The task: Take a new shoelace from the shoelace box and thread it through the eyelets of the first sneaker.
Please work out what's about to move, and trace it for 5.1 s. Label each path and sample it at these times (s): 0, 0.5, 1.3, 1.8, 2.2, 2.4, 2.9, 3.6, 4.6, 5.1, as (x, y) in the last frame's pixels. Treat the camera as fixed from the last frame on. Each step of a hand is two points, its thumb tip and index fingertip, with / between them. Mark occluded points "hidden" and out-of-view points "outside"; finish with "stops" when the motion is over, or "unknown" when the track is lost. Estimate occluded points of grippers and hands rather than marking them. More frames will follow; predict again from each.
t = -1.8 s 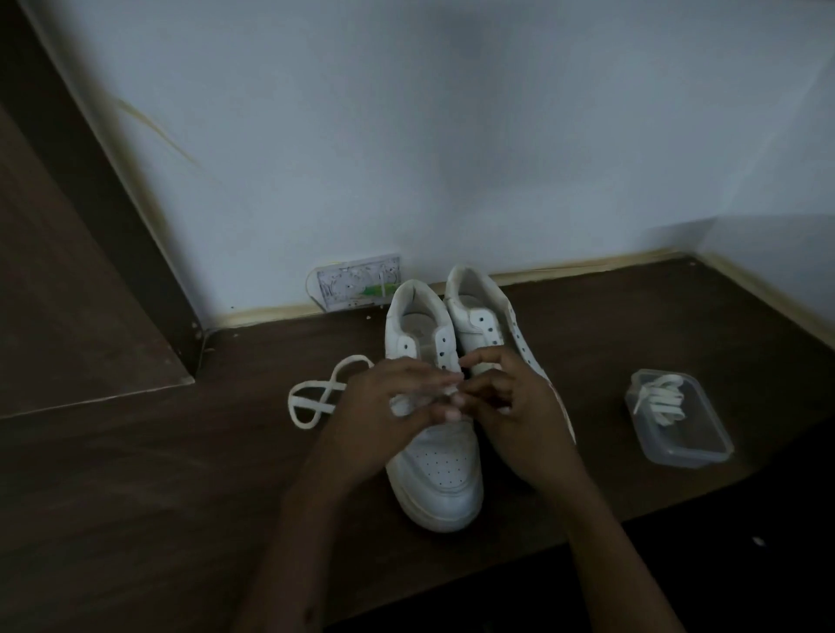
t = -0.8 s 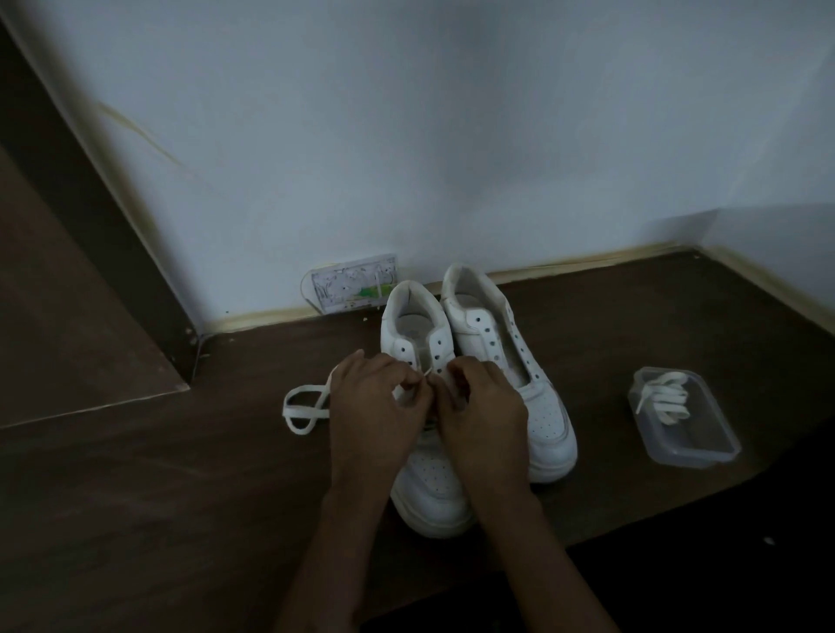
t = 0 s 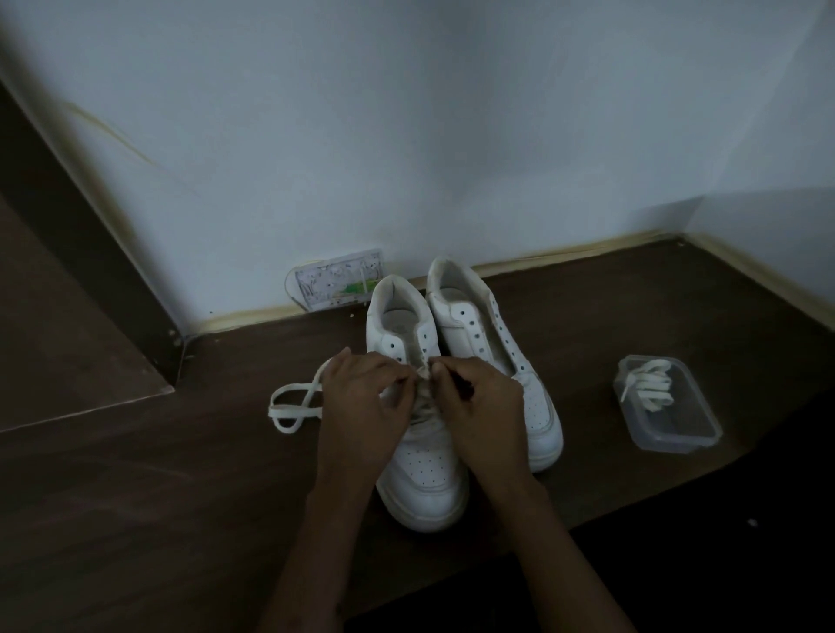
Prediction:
white shoelace: (420, 389) (421, 387) (409, 385) (415, 379) (420, 372) (420, 372) (411, 385) (412, 384) (410, 394) (400, 385)
left hand: (410, 379)/(414, 376) (414, 363)/(414, 356) (383, 366)/(391, 360) (377, 369)/(387, 371) (376, 369)/(384, 373) (373, 373)/(382, 373) (381, 375)/(388, 371) (381, 374)/(386, 373) (386, 382)/(402, 398) (344, 350)/(344, 346)
right hand: (439, 363)/(428, 360) (435, 368)/(433, 352) (450, 361)/(445, 345) (503, 345)/(505, 318) (494, 352)/(490, 345) (553, 342)/(551, 331) (442, 367)/(437, 365) (440, 368)/(436, 364) (451, 374)/(449, 370) (439, 408)/(419, 401)

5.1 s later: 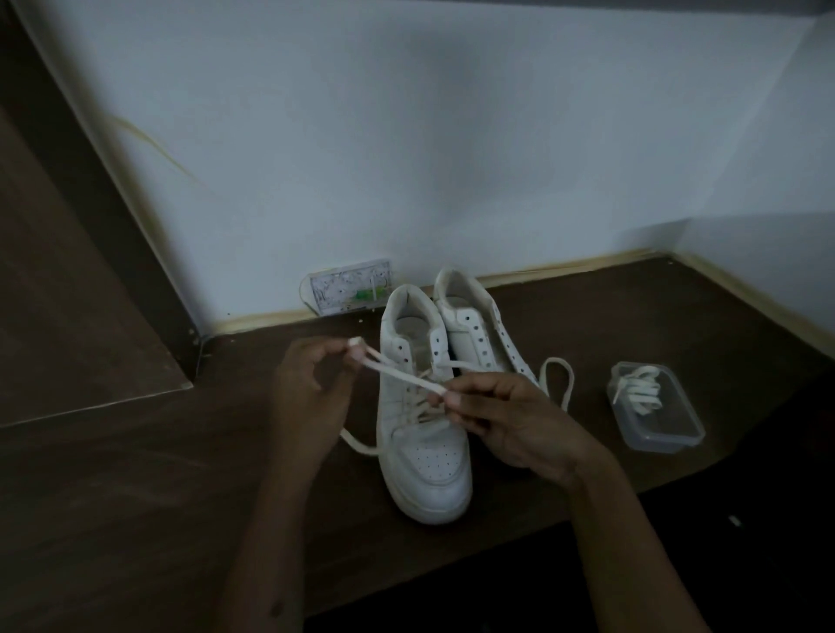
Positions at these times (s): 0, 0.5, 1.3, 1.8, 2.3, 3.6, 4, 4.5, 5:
white shoelace: (412, 380) (431, 384) (432, 377) (430, 383) (425, 377) (438, 366) (425, 373) (423, 376) (441, 366)
left hand: (361, 347)/(361, 344) (431, 376)/(441, 367) (435, 377)/(436, 351) (428, 364)/(434, 351) (414, 367)/(416, 356) (431, 409)/(430, 382) (451, 451)/(465, 407) (456, 451)/(468, 409) (458, 452)/(468, 413)
right hand: (449, 400)/(430, 395) (452, 385)/(437, 380) (443, 368)/(439, 357) (440, 363)/(437, 341) (435, 363)/(440, 353) (506, 345)/(506, 333) (476, 358)/(470, 353) (452, 360)/(442, 352) (488, 348)/(485, 329)

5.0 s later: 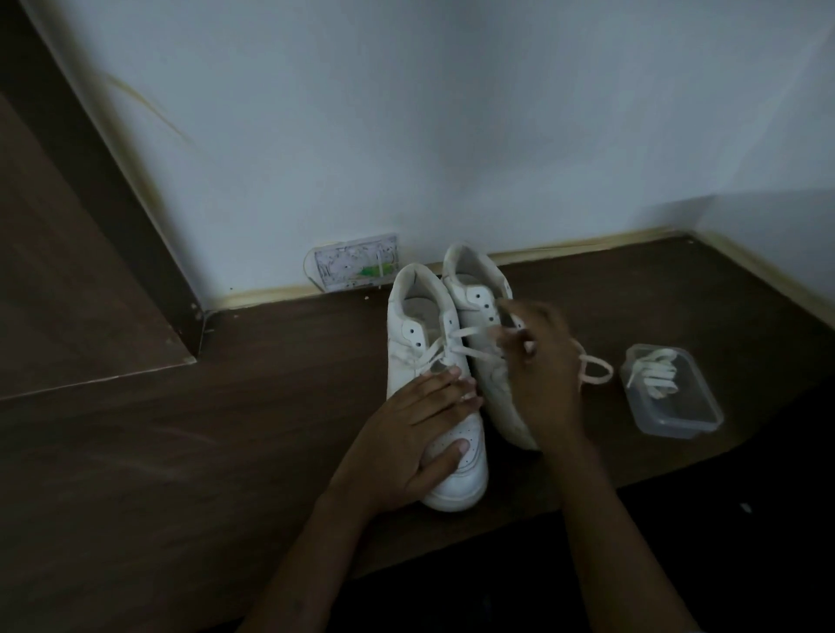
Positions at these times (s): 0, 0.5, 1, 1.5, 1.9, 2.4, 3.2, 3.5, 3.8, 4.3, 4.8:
white shoelace: (450, 345) (468, 343) (465, 354) (500, 338) (505, 329) (474, 343) (464, 337) (448, 355) (439, 358) (439, 366) (444, 353)
left hand: (466, 433)/(477, 393) (467, 435)/(478, 394) (455, 400)/(472, 377) (514, 382)/(534, 377) (533, 384)/(500, 347) (437, 332)/(425, 325) (397, 347)/(408, 333) (422, 363)/(431, 343) (412, 356)/(421, 341) (434, 355)/(434, 333) (409, 353)/(434, 317)
right hand: (499, 327)/(497, 307) (550, 332)/(545, 322) (480, 387)/(486, 380) (525, 349)/(510, 334) (534, 331)/(517, 322) (545, 332)/(537, 321) (552, 325)/(546, 322) (471, 346)/(469, 314) (456, 365)/(451, 350) (441, 358)/(431, 347) (459, 340)/(451, 336)

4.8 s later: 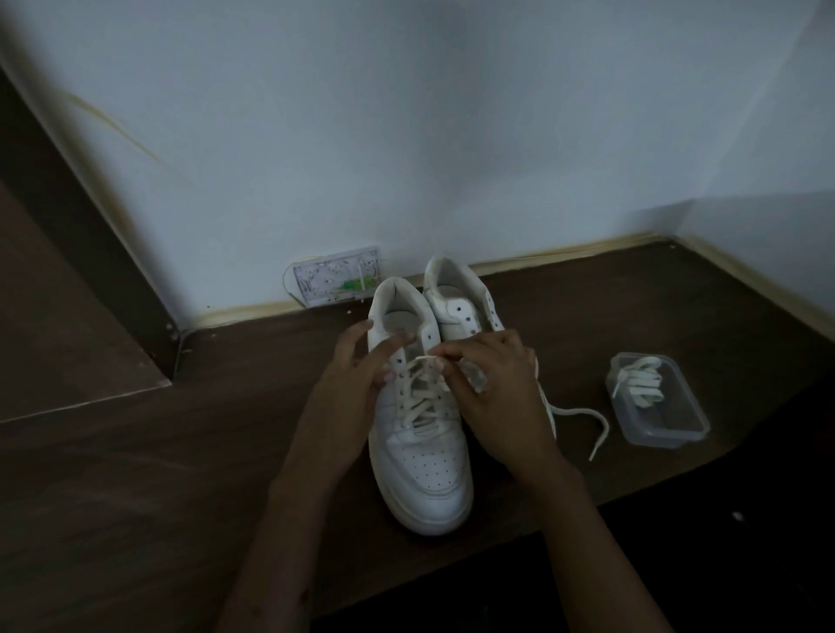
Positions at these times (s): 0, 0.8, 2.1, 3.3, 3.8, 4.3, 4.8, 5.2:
white sneaker: (417, 412) (395, 416) (405, 412) (408, 411) (408, 410) (404, 407) (409, 413) (409, 413)
left hand: (388, 371)/(413, 333) (387, 369)/(393, 336) (348, 356)/(352, 349) (392, 367)/(388, 364) (342, 362)/(337, 345) (351, 353)/(355, 353) stops
right hand: (438, 357)/(430, 352) (405, 358)/(397, 353) (375, 445)/(452, 365) (377, 441)/(453, 366) (379, 440)/(457, 367) (384, 430)/(449, 369) (452, 358)/(441, 349) (469, 354)/(465, 358)

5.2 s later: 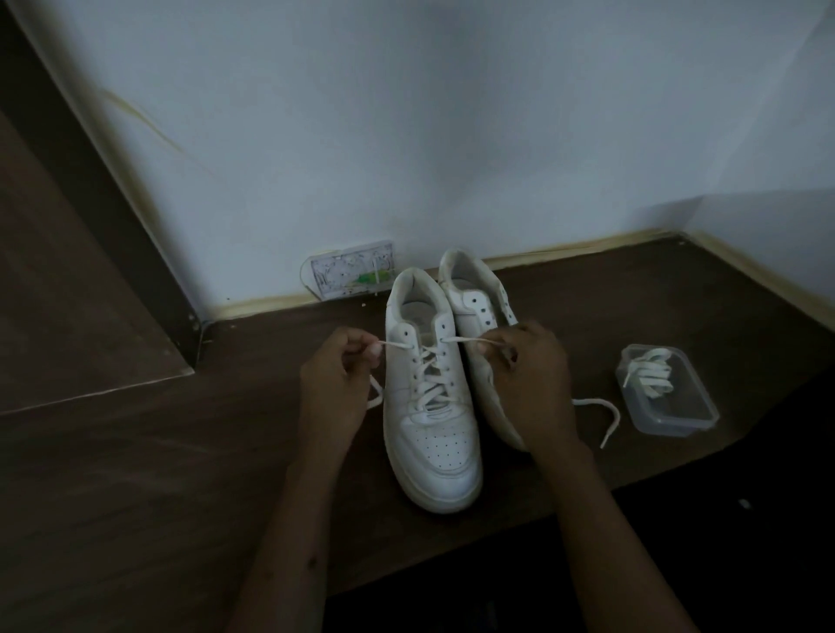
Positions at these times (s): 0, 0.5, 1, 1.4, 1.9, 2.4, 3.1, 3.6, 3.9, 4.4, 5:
white shoelace: (428, 358) (447, 344) (446, 366) (439, 355) (431, 368) (430, 364) (426, 363) (428, 353) (422, 355) (428, 356) (428, 352)
left hand: (373, 344)/(377, 341) (475, 358)/(499, 354) (425, 364)/(436, 383) (408, 361)/(426, 363) (410, 353)/(409, 289) (395, 345)/(413, 313) (385, 343)/(398, 312) (399, 335)/(402, 331) (339, 322)/(345, 320) (388, 336)/(392, 330) (394, 340)/(394, 335)
right hand: (484, 344)/(480, 348) (482, 352)/(467, 335) (501, 337)/(501, 306) (479, 348)/(467, 339) (439, 361)/(434, 322) (457, 346)/(452, 335) (420, 326)/(415, 337) (448, 349)/(473, 325) (390, 423)/(462, 352) stops

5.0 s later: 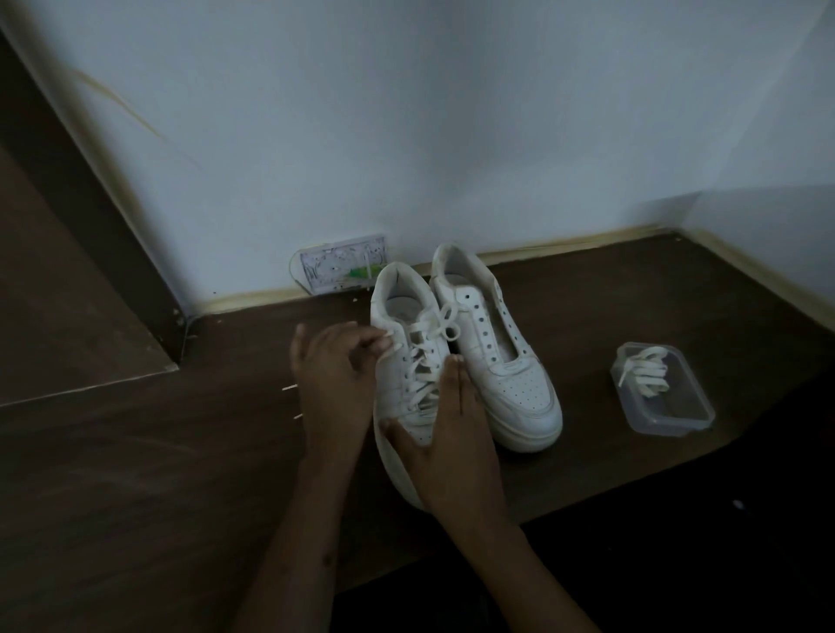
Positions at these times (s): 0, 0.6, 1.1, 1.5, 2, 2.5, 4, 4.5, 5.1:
white shoelace: (420, 350) (413, 359) (413, 356) (407, 356) (394, 359) (389, 359) (421, 376) (413, 350) (426, 356)
left hand: (385, 337)/(384, 332) (374, 334)/(378, 332) (379, 335)/(376, 322) (354, 345)/(349, 328) (413, 368)/(392, 327) (391, 335)/(386, 323) (442, 374)/(440, 347) (349, 342)/(356, 331) (428, 357)/(425, 332)
right hand: (383, 417)/(452, 347) (380, 415)/(452, 346) (380, 415)/(450, 346) (381, 416)/(451, 346) (405, 396)/(439, 343) (398, 391)/(392, 383) (443, 371)/(430, 376) (482, 360)/(469, 351) (450, 358)/(452, 344)

